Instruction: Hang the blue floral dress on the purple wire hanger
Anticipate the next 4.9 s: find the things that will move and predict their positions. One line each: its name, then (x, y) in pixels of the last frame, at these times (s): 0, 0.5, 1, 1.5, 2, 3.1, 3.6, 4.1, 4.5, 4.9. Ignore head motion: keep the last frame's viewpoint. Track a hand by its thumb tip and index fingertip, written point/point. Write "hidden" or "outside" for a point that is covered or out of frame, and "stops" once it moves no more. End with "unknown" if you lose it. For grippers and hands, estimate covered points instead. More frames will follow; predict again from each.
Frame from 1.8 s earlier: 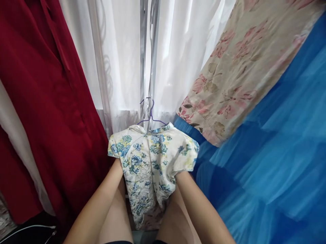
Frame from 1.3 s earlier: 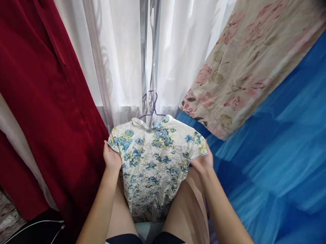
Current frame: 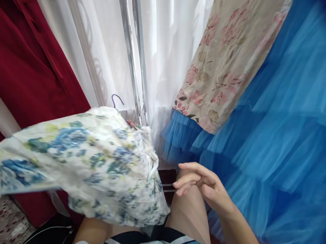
blue floral dress: hidden (138, 168) (138, 167) (138, 168) (140, 163) (140, 164) (141, 152) (157, 165) (158, 194) (160, 165)
right hand: (204, 188)/(179, 167) (180, 171)/(170, 171) (151, 181)/(153, 178) (151, 182)/(152, 190) (146, 194)/(150, 204) (139, 130)/(141, 135) (150, 146)/(152, 151) (166, 176)/(168, 174) (158, 167)/(158, 170) (165, 124)/(165, 124)

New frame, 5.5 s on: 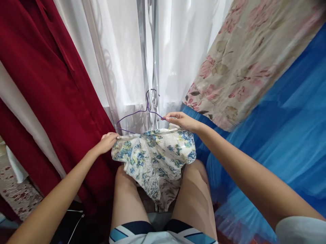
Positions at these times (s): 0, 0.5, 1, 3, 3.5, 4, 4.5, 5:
blue floral dress: (154, 161) (156, 153) (159, 158) (157, 159) (154, 158) (156, 155) (166, 151) (161, 152)
purple wire hanger: (146, 121) (146, 121) (146, 121) (156, 113) (161, 122) stops
left hand: (117, 138)/(121, 139) (128, 113)/(126, 109) (128, 120)/(130, 124) (134, 158)/(133, 153) (142, 180)/(140, 168) (149, 183)/(148, 173) (162, 190)/(160, 183) (162, 190)/(163, 195)
right hand: (166, 119)/(164, 122) (166, 118)/(169, 127) (192, 121)/(184, 127) (194, 121)/(191, 128) (170, 181)/(168, 179) (168, 178)/(169, 184) (165, 190)/(166, 196) (167, 152)/(166, 158)

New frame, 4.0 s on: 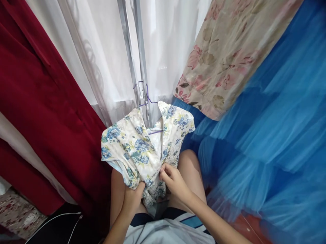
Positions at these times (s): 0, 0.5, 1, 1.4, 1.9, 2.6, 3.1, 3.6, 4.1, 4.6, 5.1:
blue floral dress: (149, 150) (158, 145) (152, 147) (154, 145) (155, 150) (165, 149) (163, 175) (167, 187) (172, 190) (152, 156) (153, 153)
left hand: (142, 179)/(141, 169) (155, 184)/(153, 177) (156, 184)/(157, 188) (156, 184)/(161, 183) (151, 117)/(152, 119) (130, 137)/(131, 139) (168, 148)/(170, 150) (148, 185)/(150, 182) (137, 184)/(133, 189) (114, 131)/(115, 129) (118, 128)/(120, 130)
right hand: (161, 171)/(162, 177) (158, 183)/(159, 189) (158, 146)/(157, 152) (153, 115)/(152, 120) (152, 121)/(155, 126) (182, 140)/(180, 142) (166, 176)/(161, 165) (174, 161)/(171, 163) (190, 153)/(184, 151) (179, 147)/(177, 137) (178, 129)/(181, 117)

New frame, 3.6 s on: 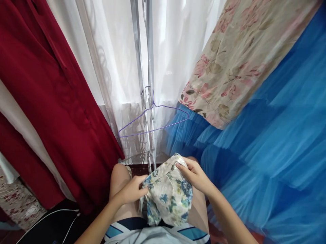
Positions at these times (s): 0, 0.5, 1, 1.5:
blue floral dress: (167, 192) (172, 195) (154, 159) (154, 156)
left hand: (148, 188)/(150, 186) (138, 186)/(133, 191) (119, 132)/(120, 130) (123, 130)/(124, 132)
right hand: (176, 166)/(173, 168) (191, 160)/(186, 157) (181, 152)/(180, 142) (181, 135)/(185, 123)

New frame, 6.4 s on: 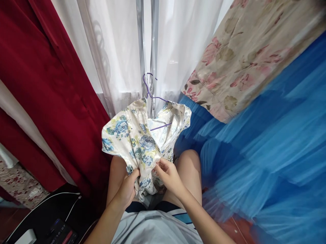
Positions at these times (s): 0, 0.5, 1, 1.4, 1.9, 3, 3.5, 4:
blue floral dress: (145, 146) (146, 141) (143, 141) (145, 146) (146, 134) (165, 173) (157, 148) (154, 147)
left hand: (141, 165)/(141, 157) (152, 174)/(152, 171) (147, 174)/(147, 176) (142, 118)/(142, 106) (97, 102)/(101, 106) (156, 164)/(153, 170) (144, 148)/(146, 142) (141, 153)/(144, 150)
right hand: (154, 164)/(154, 170) (153, 173)/(153, 178) (147, 110)/(147, 114) (150, 112)/(152, 118) (152, 130)/(155, 135) (186, 145)/(183, 149) (162, 101)/(162, 107) (162, 106)/(160, 112)

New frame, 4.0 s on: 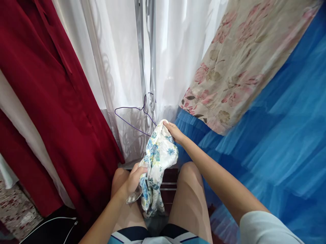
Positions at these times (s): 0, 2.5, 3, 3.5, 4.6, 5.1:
blue floral dress: (156, 161) (148, 157) (155, 158) (156, 152) (116, 184) (155, 153)
purple wire hanger: (140, 121) (140, 121) (140, 121) (137, 120) (139, 154) (165, 120)
left hand: (145, 169)/(147, 165) (119, 118)/(120, 114) (127, 126)/(127, 129) (129, 125)/(131, 125) (150, 137)/(149, 134) (124, 139)/(140, 138)
right hand: (162, 122)/(160, 127) (167, 128)/(164, 125) (189, 136)/(176, 139) (181, 120)/(175, 123) (168, 170)/(167, 148) (184, 140)/(191, 125)

